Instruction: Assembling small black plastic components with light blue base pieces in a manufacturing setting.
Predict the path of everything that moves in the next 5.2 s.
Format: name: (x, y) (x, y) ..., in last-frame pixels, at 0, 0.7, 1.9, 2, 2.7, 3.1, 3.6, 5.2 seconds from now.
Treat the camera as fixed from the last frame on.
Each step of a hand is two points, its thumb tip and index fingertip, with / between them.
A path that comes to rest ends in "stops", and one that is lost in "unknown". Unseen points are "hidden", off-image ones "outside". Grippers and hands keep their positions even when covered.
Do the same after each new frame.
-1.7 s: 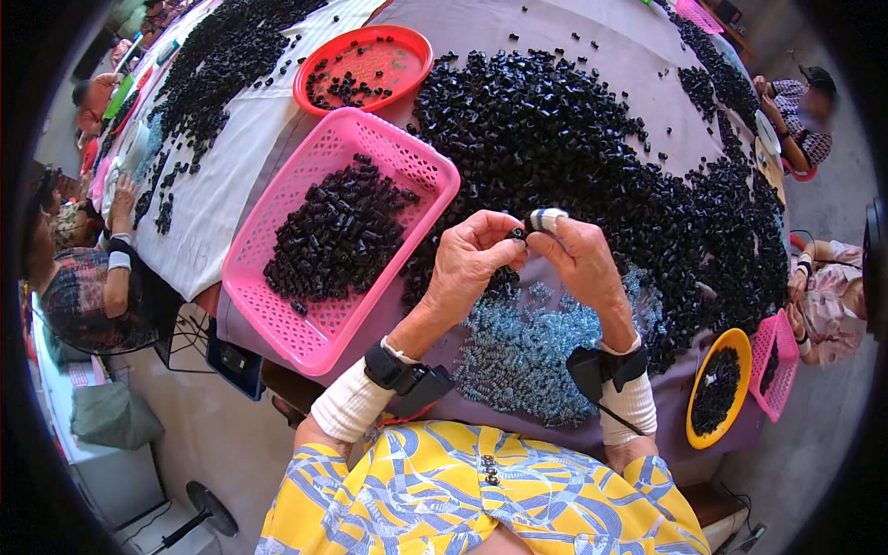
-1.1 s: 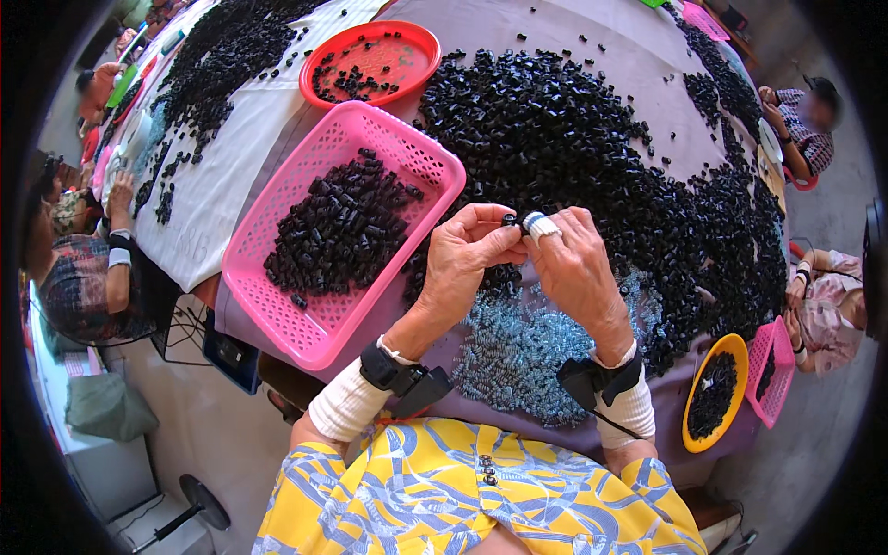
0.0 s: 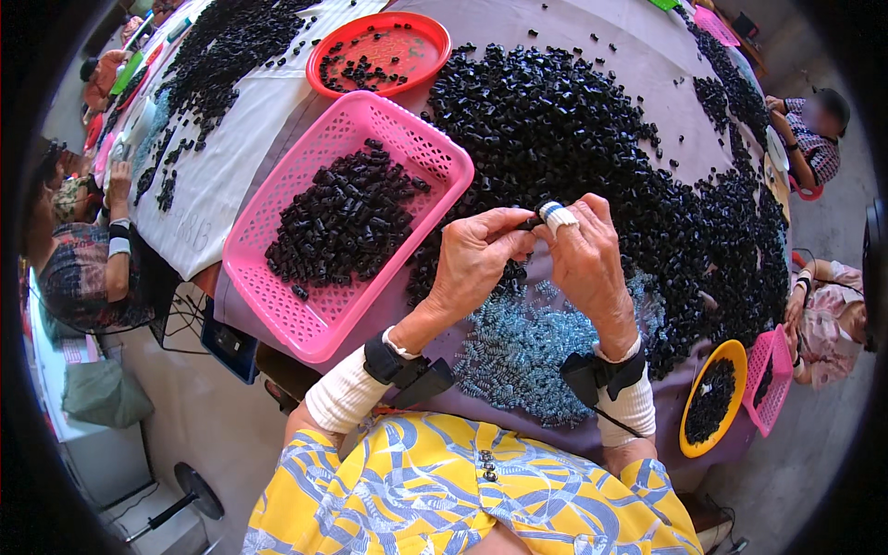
left hand: (524, 238)/(531, 218) (511, 239)/(522, 220) (513, 226)/(522, 236) (512, 227)/(522, 239) (502, 209)/(520, 235) (383, 175)/(421, 174) (430, 195)/(459, 202) (530, 232)/(540, 239)
right hand: (544, 230)/(548, 220) (540, 238)/(545, 233) (515, 241)/(538, 230) (514, 242)/(537, 232) (520, 242)/(540, 239) (584, 212)/(595, 200) (544, 223)/(539, 210) (545, 250)/(558, 242)

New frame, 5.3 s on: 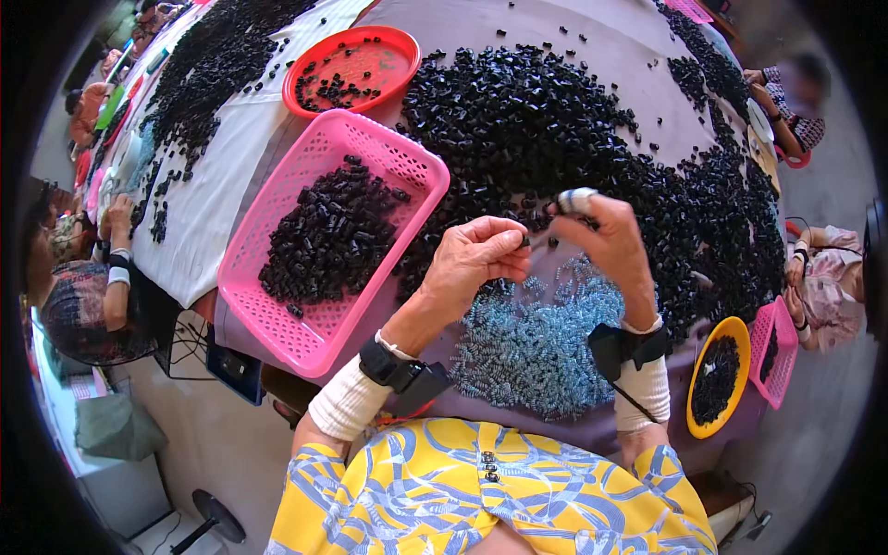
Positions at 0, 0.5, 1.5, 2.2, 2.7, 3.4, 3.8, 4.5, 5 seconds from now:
small black plastic piece: (524, 237) (505, 235) (505, 234) (512, 241) (513, 247) (512, 244) (503, 227) (501, 224) (497, 219)
small light blue piece: hidden hidden hidden (548, 233) (521, 244) hidden hidden hidden hidden
small black plastic piece: hidden hidden hidden hidden hidden hidden hidden (539, 224) (509, 224)
left hand: (511, 231)/(520, 231) (497, 238)/(507, 225) (498, 239)/(503, 225) (506, 245)/(512, 231) (510, 254)/(516, 237) (511, 250)/(516, 233) (503, 237)/(510, 222) (498, 233)/(504, 220) (493, 225)/(501, 213)
right hand: (555, 229)/(561, 216) (568, 221)/(574, 219) (587, 217)/(589, 213) (556, 237)/(571, 236) (529, 250)/(544, 250) (527, 247)/(531, 234) (553, 219)/(555, 209) (545, 238)/(552, 231) (512, 235)/(522, 228)

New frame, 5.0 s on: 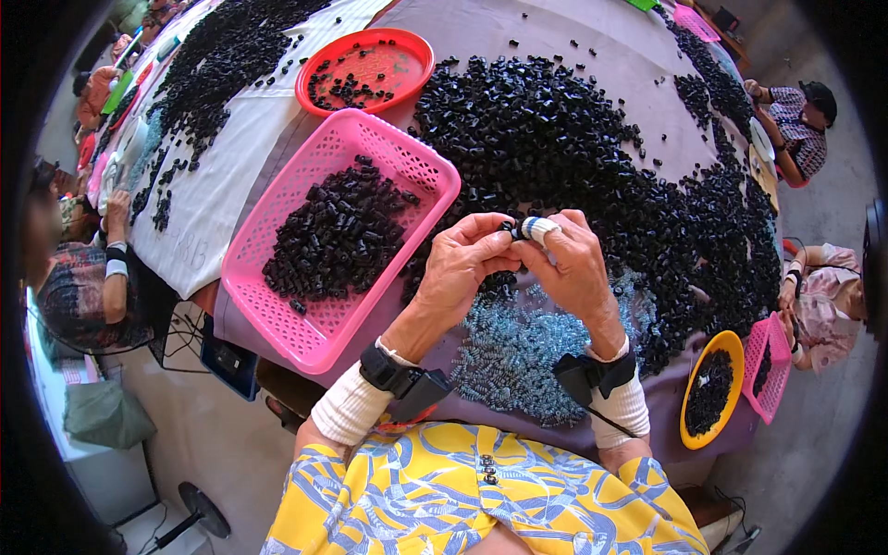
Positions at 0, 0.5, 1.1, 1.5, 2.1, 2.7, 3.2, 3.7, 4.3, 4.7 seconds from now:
small black plastic piece: (506, 226) (510, 232) (513, 229) (512, 231) (510, 236) (511, 239) (514, 241) (514, 245) (518, 243) (522, 239)
left hand: (502, 232)/(510, 220) (510, 240)/(513, 225) (511, 236)/(517, 221) (510, 239)/(516, 223) (505, 245)/(510, 229) (501, 250)/(513, 231) (497, 246)/(514, 228) (503, 255)/(515, 239) (508, 240)/(516, 227) (509, 234)/(519, 240)
right hand: (520, 243)/(530, 236) (531, 245)/(541, 241) (528, 235)/(538, 224) (525, 236)/(534, 228) (523, 241)/(531, 238) (526, 245)/(531, 244) (528, 248)/(533, 249) (530, 251)/(536, 253) (513, 250)/(528, 240) (514, 245)/(532, 236)

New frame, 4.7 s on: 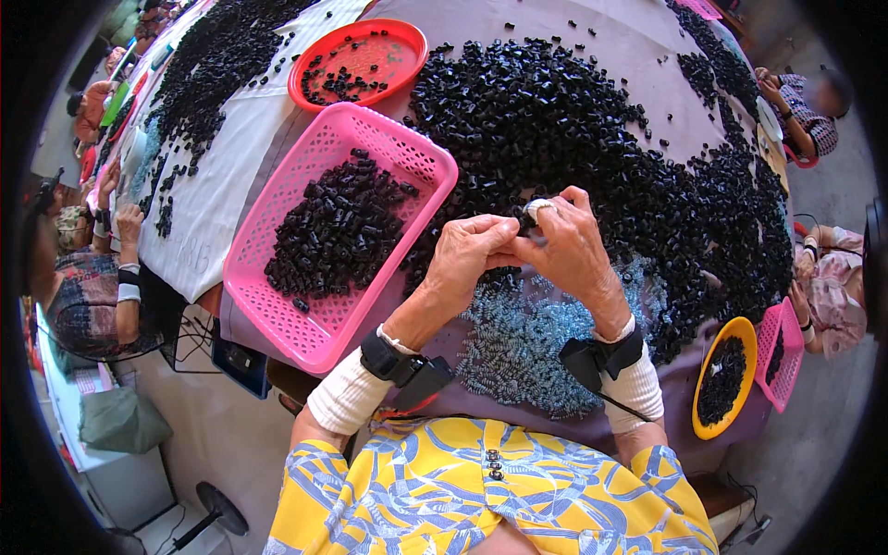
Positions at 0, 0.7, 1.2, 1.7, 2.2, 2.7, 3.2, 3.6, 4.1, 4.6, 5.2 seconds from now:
small black plastic piece: (524, 228) (523, 230) (530, 229) (528, 235) (400, 177) hidden hidden hidden hidden hidden hidden
small black plastic piece: (527, 221) (528, 223) (530, 222) (532, 229) (396, 169) hidden hidden hidden hidden hidden hidden
small black plastic piece: hidden hidden hidden hidden hidden hidden (562, 224) (536, 233) (526, 227) (520, 229) (519, 235)
left hand: (511, 223)/(522, 229) (501, 214)/(516, 230) (511, 228)/(527, 236) (492, 210)/(518, 240) (381, 182)/(423, 183) (451, 203)/(473, 209) (513, 220)/(522, 228) (525, 226)/(532, 232) (516, 230)/(524, 220) (511, 233)/(518, 222) (509, 236)/(518, 226)
right hand: (516, 234)/(535, 224) (510, 236)/(535, 233) (511, 243)/(535, 234) (519, 241)/(541, 238) (573, 209)/(584, 196) (564, 218)/(564, 214) (563, 231)/(570, 227) (545, 241)/(556, 236) (571, 266)/(573, 256) (565, 253)/(562, 251) (546, 295)/(546, 281)

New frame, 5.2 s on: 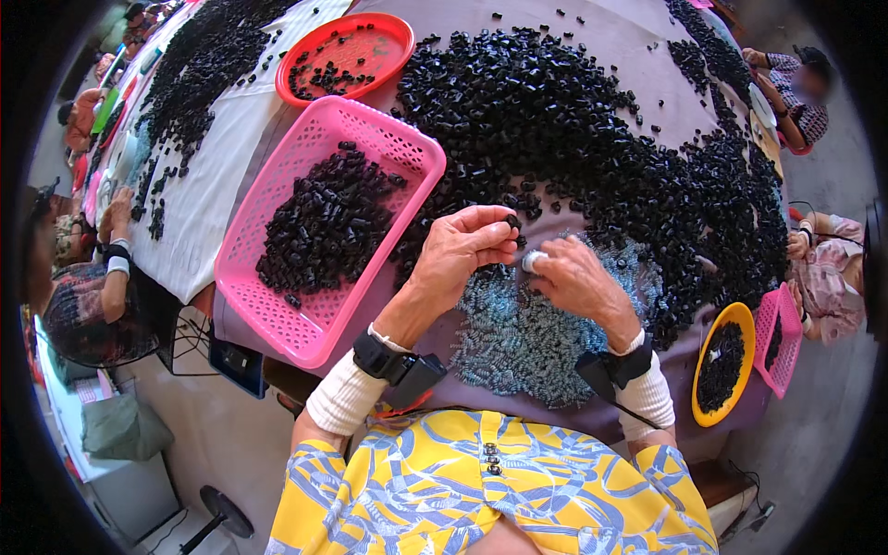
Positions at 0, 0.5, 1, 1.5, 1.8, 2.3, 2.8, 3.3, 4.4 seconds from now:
left hand: (502, 223)/(511, 213) (494, 222)/(504, 212) (497, 222)/(505, 213) (503, 224)/(511, 215) (502, 225)/(509, 214) (506, 226)/(513, 215) (521, 240)/(525, 224) (520, 243)/(526, 227) (514, 227)/(518, 211)
right hand: (541, 283)/(541, 269) (578, 245)/(583, 237) (549, 235)/(554, 230) (550, 239)/(560, 231) (548, 238)/(558, 229) (549, 234)/(560, 228) (541, 238)/(561, 239) (535, 241)/(553, 234) (527, 215)/(547, 213)

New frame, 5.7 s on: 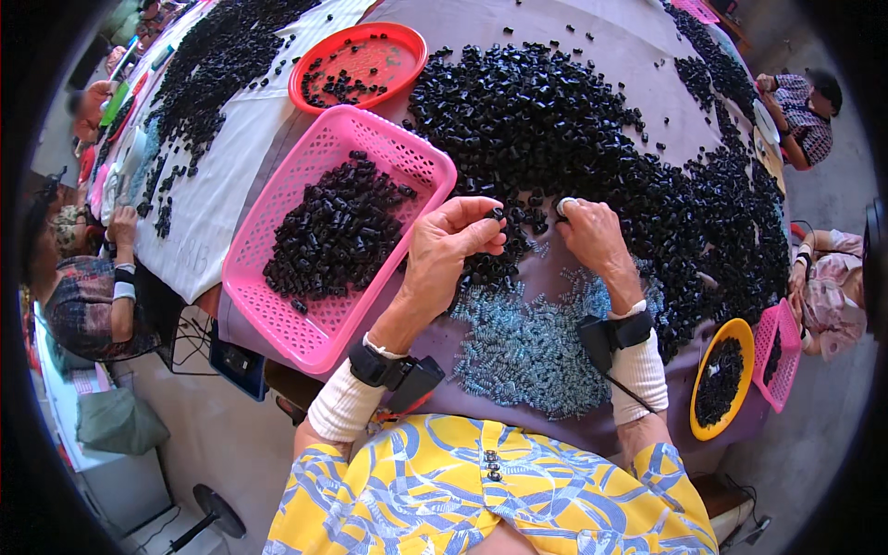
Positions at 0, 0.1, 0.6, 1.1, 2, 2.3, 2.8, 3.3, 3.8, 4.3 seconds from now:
small black plastic piece: (495, 214) (500, 217) (520, 216) (511, 221) (515, 221) (512, 222) (509, 223) (506, 228) stops
small black plastic piece: (561, 216) (558, 217) (536, 213) (524, 221) (530, 215) (525, 219) (520, 219) (516, 226) stops
left hand: (491, 222)/(495, 207) (497, 224)/(500, 209) (513, 222)/(520, 208) (511, 228)/(511, 211) (516, 230)/(518, 210) (510, 231)/(514, 212) (507, 232)/(510, 215) (505, 237)/(509, 222) (503, 242)/(509, 225) (493, 240)/(508, 221)
right hand: (565, 222)/(567, 214) (562, 223)/(565, 215) (529, 235)/(536, 215) (531, 232)/(539, 228) (528, 228)/(540, 212) (527, 229)/(534, 218) (526, 227)/(533, 219) (525, 235)/(530, 230) (527, 246)/(530, 239) (528, 245)/(527, 243)

